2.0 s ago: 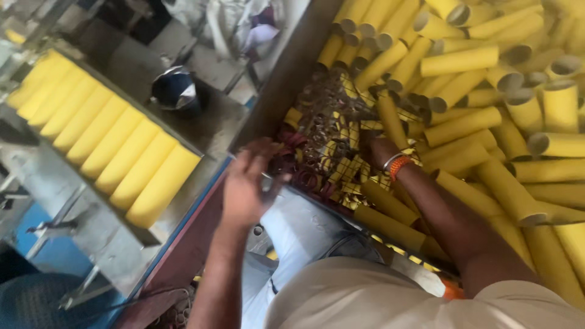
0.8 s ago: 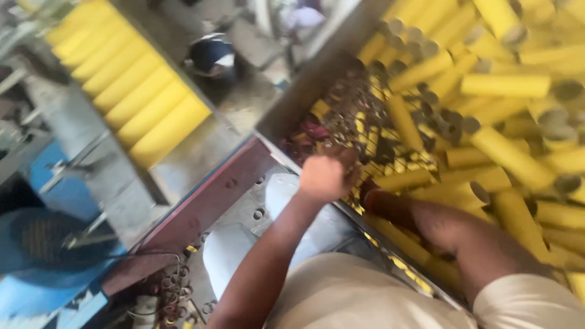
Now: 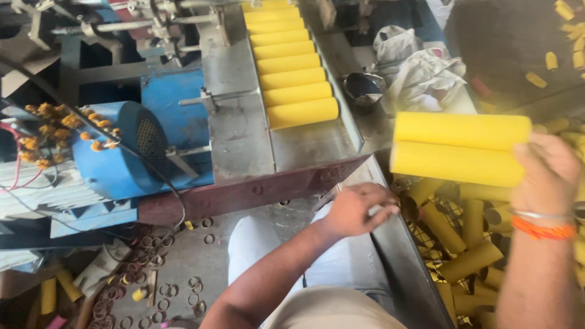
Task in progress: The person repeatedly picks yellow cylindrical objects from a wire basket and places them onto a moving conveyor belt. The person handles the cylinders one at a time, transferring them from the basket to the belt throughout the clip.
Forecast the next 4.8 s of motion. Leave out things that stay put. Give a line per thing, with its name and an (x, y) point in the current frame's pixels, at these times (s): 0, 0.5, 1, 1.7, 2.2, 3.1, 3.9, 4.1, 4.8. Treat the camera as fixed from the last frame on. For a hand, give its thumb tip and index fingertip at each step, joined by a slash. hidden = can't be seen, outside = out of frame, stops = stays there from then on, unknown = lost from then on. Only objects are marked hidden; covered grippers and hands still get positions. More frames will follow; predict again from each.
pair of yellow tubes: (460, 149) (310, 129) (299, 84) stops
pair of yellow tubes: hidden hidden hidden (422, 183) (424, 210) (413, 126) (305, 105) stops
left hand: (395, 213)/(393, 203) (322, 160)/(314, 107) (383, 159)/(390, 125) (421, 200)/(423, 179) (419, 197)/(420, 183) (383, 165)/(365, 129) (410, 197)/(420, 167) (434, 230)/(437, 204) (431, 230)/(431, 211)
right hand: (518, 151)/(525, 139) (340, 114)/(340, 109) (442, 203)/(442, 198) (410, 204)/(416, 205) (425, 231)/(427, 232) (452, 120)/(465, 105) (414, 237)/(412, 231) (458, 239)/(469, 228) (503, 247)/(500, 244)

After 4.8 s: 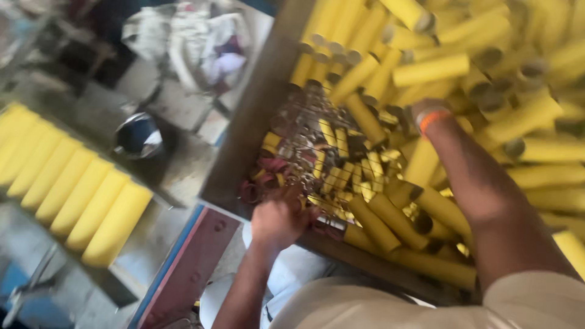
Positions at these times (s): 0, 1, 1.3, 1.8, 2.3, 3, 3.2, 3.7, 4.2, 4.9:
pair of yellow tubes: hidden hidden hidden (422, 196) (143, 205) (87, 199) stops
pair of yellow tubes: hidden hidden hidden hidden hidden hidden hidden (342, 115) (339, 129) (143, 219)
left hand: (313, 207)/(304, 186) (338, 204)/(329, 185) (339, 207)/(326, 190) (332, 212)/(321, 185) (205, 232)/(68, 220) (208, 234)/(200, 216) (303, 310)/(313, 290) (344, 290)/(347, 273) (313, 316)/(311, 302) (189, 224)/(128, 192)
right hand: (414, 114)/(413, 110) (338, 125)/(326, 103) (395, 139)/(389, 123) (412, 158)/(402, 147) (199, 137)/(175, 109) (314, 133)/(315, 129) (358, 137)/(362, 132) (312, 134)/(309, 126) (348, 97)/(351, 102) (184, 169)/(167, 168)

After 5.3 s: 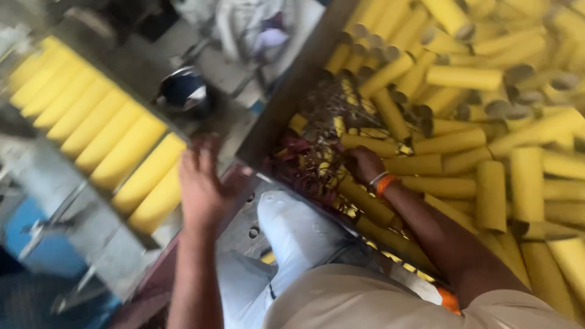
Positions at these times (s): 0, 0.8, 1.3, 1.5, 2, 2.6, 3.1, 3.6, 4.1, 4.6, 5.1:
pair of yellow tubes: hidden (380, 129) (362, 124) (350, 96) (186, 165) (135, 159) stops
pair of yellow tubes: hidden hidden hidden hidden hidden hidden hidden (364, 137) (229, 161) (174, 175) (136, 165)
left hand: (248, 170)/(214, 137) (342, 174)/(336, 160) (337, 178)/(331, 154) (339, 177)/(322, 138) (216, 183)/(162, 141) (316, 176)/(300, 138) (329, 172)/(319, 147) (332, 203)/(324, 172) (236, 242)/(228, 245) (205, 192)/(150, 151) (274, 180)/(254, 141)
right hand: (346, 161)/(344, 156) (386, 141)/(410, 134) (385, 123)/(401, 98) (392, 85)/(405, 50) (204, 135)/(196, 129) (371, 164)/(368, 158) (357, 182)/(344, 180) (394, 119)/(393, 106) (267, 119)/(258, 94) (197, 130)/(192, 120) (394, 135)/(394, 130)

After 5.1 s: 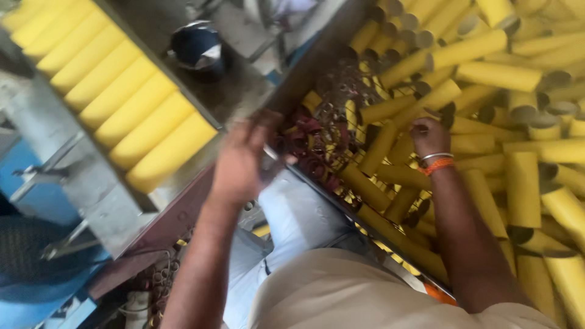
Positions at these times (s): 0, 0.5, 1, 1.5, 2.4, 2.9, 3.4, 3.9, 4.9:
pair of yellow tubes: (416, 114) (411, 126) (411, 141) (398, 160) (189, 145) (141, 122) stops
pair of yellow tubes: (388, 109) (388, 109) (388, 109) (388, 109) (388, 109) (388, 109) (386, 105) (375, 102) (212, 157)
left hand: (289, 160)/(273, 118) (335, 162)/(328, 140) (339, 160)/(332, 139) (340, 163)/(333, 143) (211, 171)/(161, 119) (286, 154)/(263, 110) (336, 155)/(326, 133) (336, 151)/(322, 140) (263, 193)/(187, 143)
right hand: (411, 126)/(412, 121) (425, 97)/(443, 80) (421, 132)/(430, 115) (413, 167)/(408, 155) (221, 110)/(198, 106) (406, 108)/(404, 101) (353, 131)/(378, 102) (360, 110)/(358, 101) (261, 114)/(260, 104)

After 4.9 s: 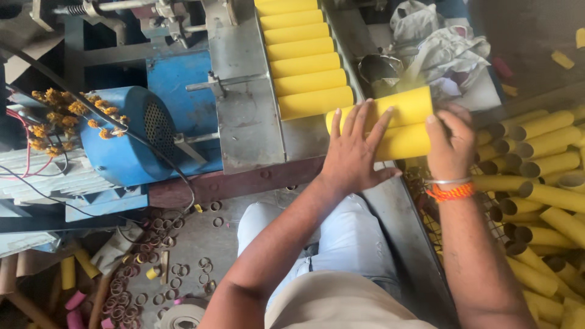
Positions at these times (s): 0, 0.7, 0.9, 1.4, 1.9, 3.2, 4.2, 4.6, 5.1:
pair of yellow tubes: (388, 126) (332, 119) (326, 89) stops
pair of yellow tubes: hidden hidden hidden hidden (455, 257) (341, 109) (328, 81) stops
left hand: (399, 174)/(390, 105) (344, 155)/(335, 94) (407, 151)/(405, 109) (438, 178)/(440, 160) (437, 175)/(435, 162) (338, 146)/(329, 86) (441, 196)/(444, 175) (446, 191)/(448, 172) (446, 201)/(442, 196)
right hand: (430, 121)/(432, 115) (431, 128)/(432, 124) (444, 182)/(440, 180) (383, 226)/(381, 222) (472, 270)/(487, 272) (369, 99)/(368, 97) (439, 247)/(443, 243) (380, 266)/(372, 256) (495, 194)/(495, 184)

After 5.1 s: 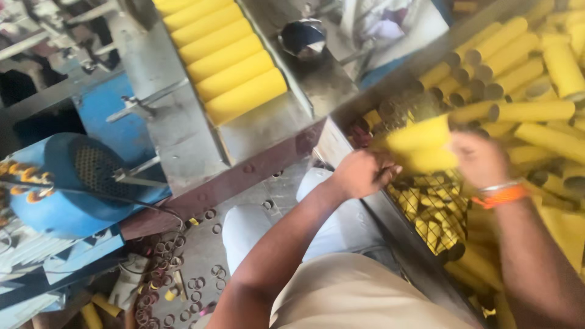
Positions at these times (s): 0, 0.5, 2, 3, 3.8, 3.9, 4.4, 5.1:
pair of yellow tubes: (419, 146) (337, 109) (227, 75) stops
pair of yellow tubes: hidden hidden (465, 192) (413, 172) (271, 103) (260, 106) (248, 101) (266, 82)
left hand: (394, 173)/(390, 168) (299, 161)/(286, 156) (396, 171)/(403, 149) (409, 174)/(405, 151) (285, 137)/(228, 74) (283, 140)/(238, 75) (312, 130)/(292, 82) (396, 160)/(393, 140)
right hand: (451, 146)/(449, 135) (393, 90)/(400, 65) (482, 165)/(491, 160) (432, 166)/(425, 152) (312, 82)/(297, 67) (296, 88)/(282, 79) (446, 134)/(447, 125) (397, 158)/(391, 144)

